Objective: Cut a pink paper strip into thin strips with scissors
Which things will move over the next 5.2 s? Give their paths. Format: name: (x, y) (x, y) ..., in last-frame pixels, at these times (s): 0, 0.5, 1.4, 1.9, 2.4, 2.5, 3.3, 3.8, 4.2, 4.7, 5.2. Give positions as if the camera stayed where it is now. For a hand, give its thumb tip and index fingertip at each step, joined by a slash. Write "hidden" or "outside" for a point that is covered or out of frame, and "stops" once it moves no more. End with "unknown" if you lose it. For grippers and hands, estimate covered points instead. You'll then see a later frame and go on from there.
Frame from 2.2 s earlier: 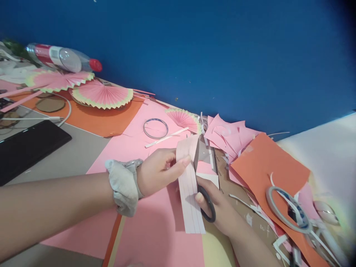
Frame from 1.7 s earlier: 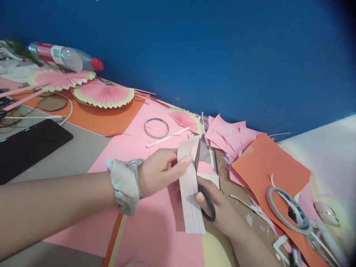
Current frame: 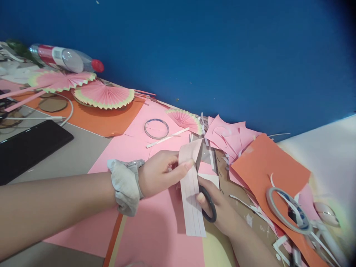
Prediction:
left hand: (193, 162)/(186, 177) (194, 162)/(186, 178) (189, 153)/(188, 172) (191, 157)/(187, 174) (192, 158)/(189, 174) stops
right hand: (197, 192)/(176, 183) (196, 192)/(176, 182) (194, 193)/(184, 195) (196, 193)/(185, 196) (195, 191)/(186, 196) (196, 193)/(186, 195) (195, 192)/(178, 188) stops

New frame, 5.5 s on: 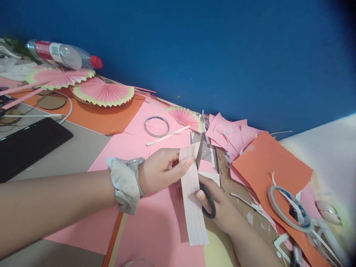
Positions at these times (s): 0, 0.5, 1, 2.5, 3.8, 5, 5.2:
pale pink lined paper strip: (191, 194) (191, 194) (192, 194) (192, 199) (194, 204) (192, 203) (193, 206)
left hand: (194, 159)/(187, 174) (193, 161)/(188, 175) (193, 161)/(189, 175) (194, 159)/(186, 173) (195, 162)/(186, 175) (191, 157)/(177, 170) (193, 157)/(177, 170)
right hand: (196, 190)/(177, 184) (195, 190)/(178, 184) (195, 190)/(178, 184) (194, 191)/(183, 192) (196, 192)/(179, 186) (195, 191)/(187, 194) (195, 191)/(187, 194)

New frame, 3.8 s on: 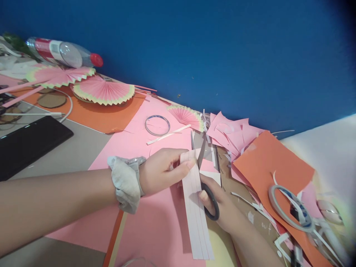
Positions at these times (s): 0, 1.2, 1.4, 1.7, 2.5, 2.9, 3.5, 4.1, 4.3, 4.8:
left hand: (195, 161)/(187, 174) (192, 156)/(178, 169) (194, 156)/(177, 169) (193, 157)/(179, 170) (194, 160)/(180, 172) stops
right hand: (196, 190)/(179, 185) (195, 190)/(188, 193) (196, 190)/(187, 193) (196, 189)/(187, 192) (196, 190)/(186, 193) (196, 189)/(184, 190) (196, 188)/(184, 190) (195, 188)/(184, 191) (197, 188)/(184, 190) (197, 188)/(181, 186)

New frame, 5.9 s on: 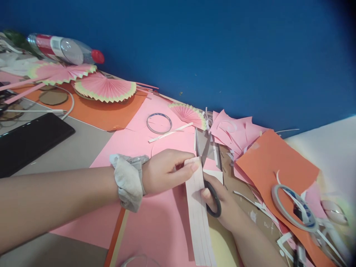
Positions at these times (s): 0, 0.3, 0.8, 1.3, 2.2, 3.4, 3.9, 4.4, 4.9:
pale pink lined paper strip: (197, 211) (196, 210) (193, 212) (189, 208) (192, 209) (191, 207) (190, 207) (191, 206) (193, 208)
black-handled scissors: (202, 169) (202, 169) (202, 170) (202, 170) (202, 168) (203, 170) (202, 171) (203, 168) (218, 160)
thin pale pink paper sliver: hidden hidden (203, 222) (201, 211) (202, 220) (201, 212) (200, 212) (201, 211) (205, 175)
left hand: (200, 164)/(180, 172) (200, 164)/(180, 173) (201, 162)/(184, 178) (199, 163)/(183, 177) (200, 162)/(182, 176) (199, 163)/(181, 175) (199, 165)/(180, 176) (199, 163)/(182, 176) (203, 163)/(188, 180)
right hand: (201, 187)/(180, 178) (202, 187)/(180, 181) (202, 188)/(185, 188) (200, 191)/(189, 190) (202, 190)/(181, 179) (206, 195)/(192, 191) (203, 193)/(189, 189) (204, 191)/(187, 190) (219, 181)/(196, 184)

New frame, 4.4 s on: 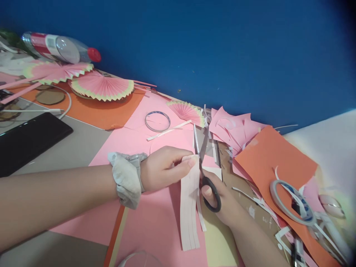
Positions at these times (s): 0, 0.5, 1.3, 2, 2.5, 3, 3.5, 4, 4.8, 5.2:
pale pink lined paper strip: (189, 202) (191, 204) (192, 209) (189, 179) (184, 160) (189, 140) (183, 118) (173, 100) (184, 98) (183, 100)
black-handled scissors: (201, 165) (216, 157) (264, 165) (295, 180) (232, 170) (235, 172) (225, 160) (197, 170) stops
thin pale pink paper sliver: (199, 207) (203, 171) (230, 169) hidden hidden hidden hidden hidden hidden hidden
left hand: (197, 159)/(180, 173) (200, 159)/(186, 177) (198, 166)/(198, 177) (182, 141)/(173, 157) (171, 122)/(175, 138) (189, 140)/(192, 146) (194, 146)/(198, 164) (186, 141)/(186, 151) (189, 144)/(183, 160) (189, 143)/(181, 159)
right hand: (202, 187)/(185, 187) (216, 177)/(195, 181) (259, 182)/(216, 162) (277, 174)/(252, 153) (194, 179)/(199, 173) (198, 167)/(206, 166) (217, 170)/(197, 165) (200, 192)/(180, 181) (203, 195)/(181, 188) (204, 195)/(181, 188)

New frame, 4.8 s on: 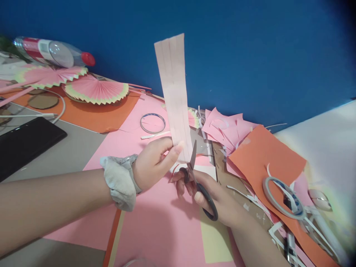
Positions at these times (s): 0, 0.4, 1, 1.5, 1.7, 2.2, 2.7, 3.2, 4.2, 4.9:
pale pink lined paper strip: (176, 100) (176, 102) (173, 102) (171, 99) (171, 100) (171, 99) (171, 98) (171, 100) (169, 102) (169, 103)
left hand: (182, 144)/(178, 160) (182, 143)/(176, 160) (183, 144)/(181, 161) (182, 145)/(182, 161) (182, 144)/(181, 161) (183, 143)/(179, 161) (181, 143)/(177, 159) (181, 142)/(174, 158) (179, 142)/(170, 159) (178, 141)/(167, 158)
right hand: (195, 193)/(176, 187) (196, 194)/(176, 188) (198, 193)/(175, 186) (198, 192)/(180, 188) (198, 192)/(181, 188) (193, 187)/(181, 189) (191, 188)/(181, 189) (191, 187)/(182, 190) stops

